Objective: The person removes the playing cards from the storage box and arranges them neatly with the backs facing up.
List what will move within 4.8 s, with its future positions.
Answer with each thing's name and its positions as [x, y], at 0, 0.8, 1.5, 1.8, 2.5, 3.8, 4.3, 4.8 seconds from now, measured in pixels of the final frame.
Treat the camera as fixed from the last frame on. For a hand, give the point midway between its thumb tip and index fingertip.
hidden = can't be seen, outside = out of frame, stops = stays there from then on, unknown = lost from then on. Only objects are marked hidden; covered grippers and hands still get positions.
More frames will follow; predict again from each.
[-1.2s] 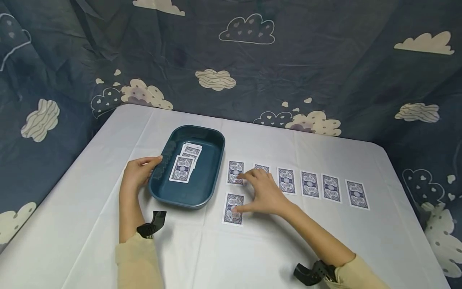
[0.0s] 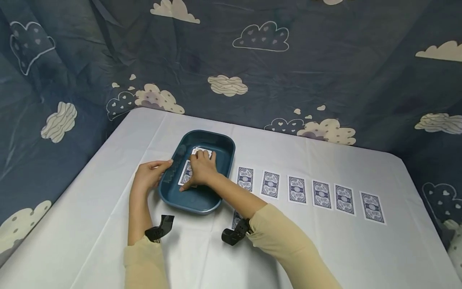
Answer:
blue-backed playing card: [188, 173] [196, 164] [268, 216] stops
blue-backed playing card: hidden [193, 172] [193, 172] [193, 172] [193, 172] [190, 174] [190, 165] [252, 168]
right hand: [193, 173] [200, 165] [269, 216] [267, 217] [261, 209] [199, 175] [197, 165] [257, 170]

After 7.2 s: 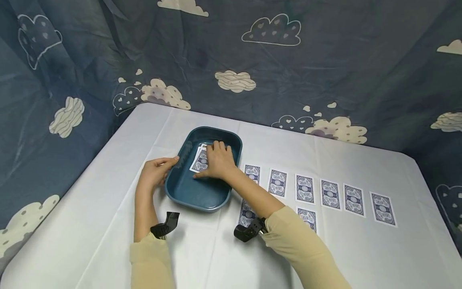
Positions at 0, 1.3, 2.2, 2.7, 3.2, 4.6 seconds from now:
blue-backed playing card: [201, 161] [201, 167] [199, 165] [197, 164] [194, 162] [337, 232]
right hand: [208, 163] [211, 167] [207, 165] [205, 164] [202, 160] [341, 231]

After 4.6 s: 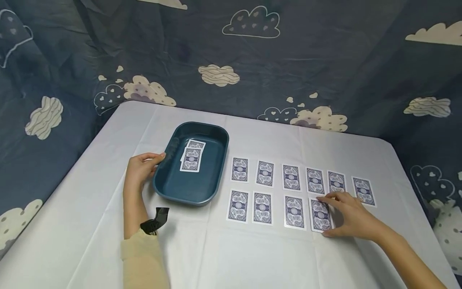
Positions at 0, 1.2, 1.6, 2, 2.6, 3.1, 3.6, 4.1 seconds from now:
blue-backed playing card: [191, 159] [191, 159] [189, 159] [189, 162] [186, 154] [206, 143] [294, 164] [345, 217]
right hand: [325, 215] [210, 164] [195, 159] [200, 161] [196, 155] [216, 144] [302, 166] [350, 216]

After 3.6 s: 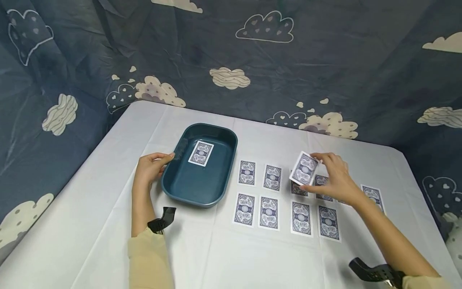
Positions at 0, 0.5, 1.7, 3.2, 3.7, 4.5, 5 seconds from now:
blue-backed playing card: [304, 169] [355, 225] stops
blue-backed playing card: [201, 153] [201, 153] [201, 153] [198, 158] [194, 146] [341, 176] [388, 234]
right hand: [311, 171] [360, 225] [313, 179] [206, 158] [201, 145] [341, 178] [390, 236]

